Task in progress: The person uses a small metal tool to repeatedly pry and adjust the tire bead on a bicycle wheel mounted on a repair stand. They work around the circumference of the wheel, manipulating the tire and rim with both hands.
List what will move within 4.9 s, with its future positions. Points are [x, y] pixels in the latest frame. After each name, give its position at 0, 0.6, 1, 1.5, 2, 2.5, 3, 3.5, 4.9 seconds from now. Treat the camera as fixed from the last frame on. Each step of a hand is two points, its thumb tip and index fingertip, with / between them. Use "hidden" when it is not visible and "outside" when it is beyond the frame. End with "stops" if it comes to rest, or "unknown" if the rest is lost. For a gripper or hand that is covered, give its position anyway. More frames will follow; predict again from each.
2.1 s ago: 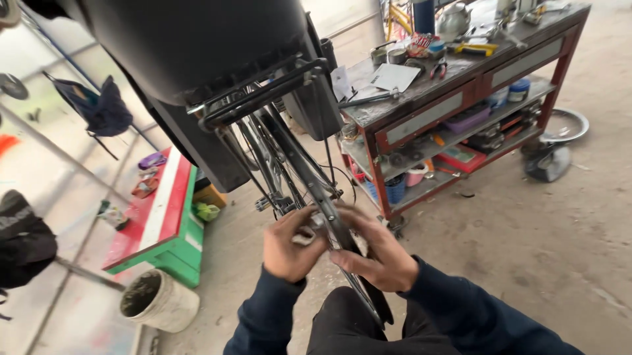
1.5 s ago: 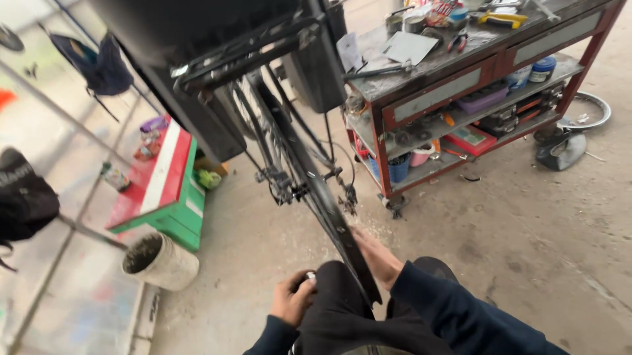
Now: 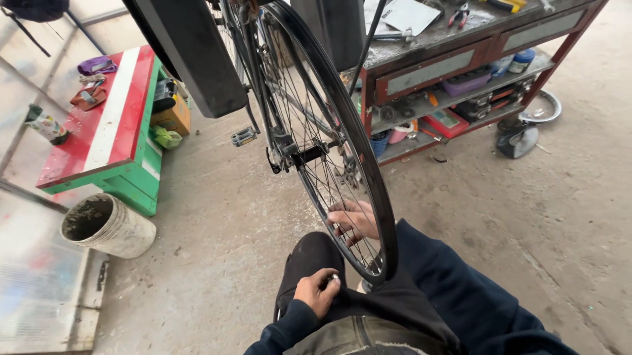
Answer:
small silver spoke wrench: [334, 279] [323, 232] [307, 167] [308, 137] [313, 137] [328, 138] [338, 136] [309, 139] [305, 149]
black spoked bicycle wheel: [318, 150] [316, 155] [292, 160] [284, 151] [280, 148] [283, 144] [286, 147] stops
left hand: [336, 281]/[335, 272] [304, 246]/[309, 249] [324, 184]/[309, 165] [320, 155]/[302, 122] [312, 162]/[318, 121] [318, 156]/[339, 122] [341, 150]/[323, 136] [319, 160]/[308, 145] [317, 163]/[312, 131]
right hand: [333, 218]/[330, 217] [368, 194]/[359, 182] [343, 195]/[341, 138] [343, 171]/[347, 128] [334, 175]/[356, 115] [331, 181]/[355, 118] [339, 175]/[368, 124] [341, 184]/[358, 117] [345, 175]/[346, 136]

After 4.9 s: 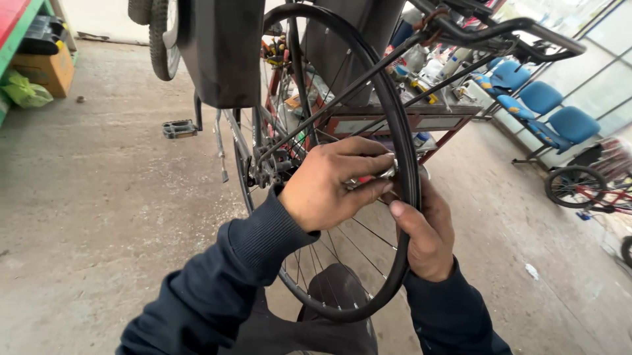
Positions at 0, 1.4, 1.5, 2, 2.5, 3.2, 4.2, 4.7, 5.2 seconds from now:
small silver spoke wrench: [377, 174] [390, 175] [390, 173] [382, 173] [384, 224] [381, 154] [379, 167] [389, 227] [378, 165]
black spoked bicycle wheel: [322, 166] [326, 169] [329, 168] [329, 173] [321, 175] [325, 168] [333, 170] [334, 173] [327, 174]
left hand: [385, 191]/[393, 158] [386, 207]/[385, 178] [387, 203]/[384, 180] [392, 191]/[382, 161] [383, 244]/[387, 225] [386, 168]/[383, 141] [392, 182]/[382, 143] [389, 250]/[388, 224] [394, 182]/[384, 151]
right hand: [399, 208]/[392, 170] [398, 212]/[419, 165] [398, 216]/[413, 164] [397, 218]/[408, 164] [401, 193]/[389, 145] [401, 195]/[386, 154] [402, 222]/[405, 150] [402, 197]/[397, 147] [401, 201]/[389, 162]

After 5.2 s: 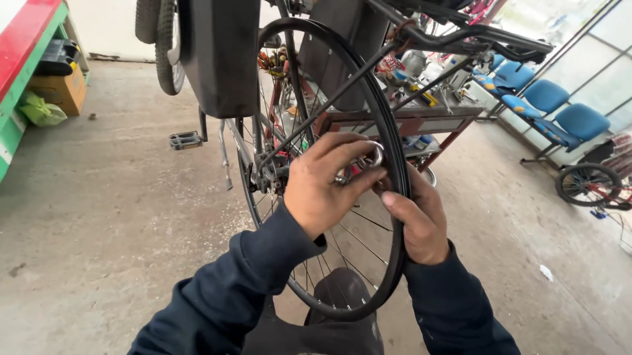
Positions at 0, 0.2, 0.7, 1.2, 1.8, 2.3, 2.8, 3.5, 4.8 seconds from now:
small silver spoke wrench: [363, 160] [367, 152] [372, 164] [362, 169] [357, 177] [361, 193] [365, 155] [356, 161] [350, 169]
black spoked bicycle wheel: [318, 172] [320, 167] [334, 165] [333, 163] [334, 167] [320, 171] [316, 171] [359, 168] [332, 169]
left hand: [380, 175]/[369, 146] [373, 171]/[374, 142] [362, 175]/[372, 143] [372, 172]/[363, 160] [366, 183]/[357, 169] [359, 214]/[358, 199] [366, 172]/[373, 146] [342, 178]/[349, 156] [365, 178]/[355, 156]
right hand: [389, 194]/[377, 158] [387, 199]/[377, 156] [386, 211]/[395, 148] [380, 209]/[402, 159] [384, 223]/[401, 154] [381, 190]/[364, 134] [381, 206]/[376, 150] [390, 209]/[387, 149] [381, 224]/[386, 160]

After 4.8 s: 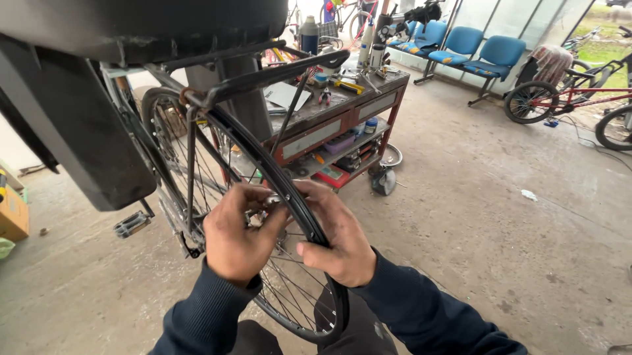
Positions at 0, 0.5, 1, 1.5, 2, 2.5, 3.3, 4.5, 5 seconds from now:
small silver spoke wrench: [265, 207] [276, 236] [250, 190] [264, 190] [272, 199] [270, 202] [249, 209] [269, 195] [285, 219]
black spoked bicycle wheel: [242, 217] [234, 226] [232, 223] [238, 218] [245, 217] [247, 218] [232, 225] [242, 217] [243, 225]
left hand: [284, 209]/[264, 193] [288, 246]/[281, 225] [261, 203]/[243, 181] [279, 195]/[256, 175] [277, 208]/[265, 201] [290, 204]/[270, 196] [275, 217]/[251, 197] [283, 211]/[263, 194] [292, 218]/[280, 209]
right hand: [304, 251]/[295, 185] [285, 217]/[260, 168] [301, 238]/[278, 180] [302, 243]/[290, 176] [311, 249]/[307, 177] [309, 257]/[300, 179] [298, 229]/[279, 189] [302, 238]/[297, 172] [308, 241]/[310, 168]

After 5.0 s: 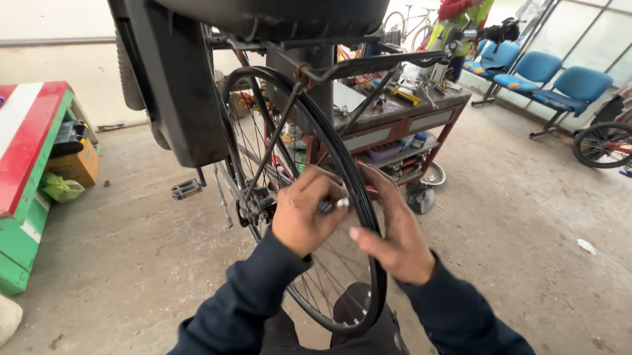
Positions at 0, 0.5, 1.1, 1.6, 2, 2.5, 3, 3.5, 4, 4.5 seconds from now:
small silver spoke wrench: [336, 204] [314, 191] [332, 187] [326, 188] [329, 192] [339, 228] [316, 176] [327, 182] [322, 178] [317, 183]
left hand: [342, 205]/[333, 194] [334, 203]/[315, 182] [328, 199]/[331, 169] [339, 193]/[322, 186] [345, 199]/[325, 183] [340, 240]/[339, 225] [329, 187]/[317, 163] [335, 195]/[325, 171] [325, 191]/[319, 179] [331, 183]/[322, 168]
right hand: [357, 227]/[370, 160] [351, 220]/[338, 183] [347, 227]/[352, 169] [348, 223]/[366, 170] [352, 238]/[351, 172] [341, 200]/[328, 161] [353, 216]/[341, 177] [352, 232]/[354, 174] [348, 226]/[356, 164] [348, 230]/[352, 162]

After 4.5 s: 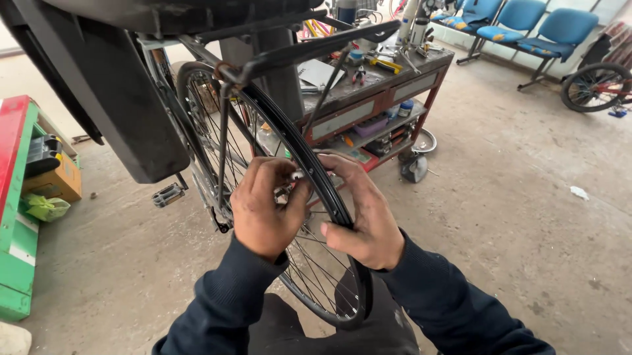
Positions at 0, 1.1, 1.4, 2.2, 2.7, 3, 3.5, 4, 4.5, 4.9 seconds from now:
small silver spoke wrench: [290, 182] [289, 175] [300, 175] [301, 177] [308, 205] [304, 208] [285, 181] [310, 197] [310, 198] [301, 193]
black spoked bicycle wheel: [274, 195] [263, 202] [272, 196] [272, 199] [266, 208] [260, 209] [257, 210] [262, 206] [266, 202] [264, 200]
left hand: [306, 180]/[293, 165] [302, 191]/[289, 161] [299, 191]/[293, 156] [306, 194]/[289, 166] [317, 208]/[305, 193] [304, 221]/[301, 204] [294, 189]/[284, 167] [310, 218]/[312, 178] [314, 209]/[300, 202] [324, 205]/[296, 183]
right hand: [328, 231]/[324, 156] [330, 225]/[312, 165] [333, 229]/[322, 160] [337, 244]/[323, 166] [331, 234]/[305, 154] [318, 222]/[293, 153] [329, 245]/[311, 173] [331, 237]/[330, 171] [331, 226]/[345, 171] [329, 239]/[320, 168]

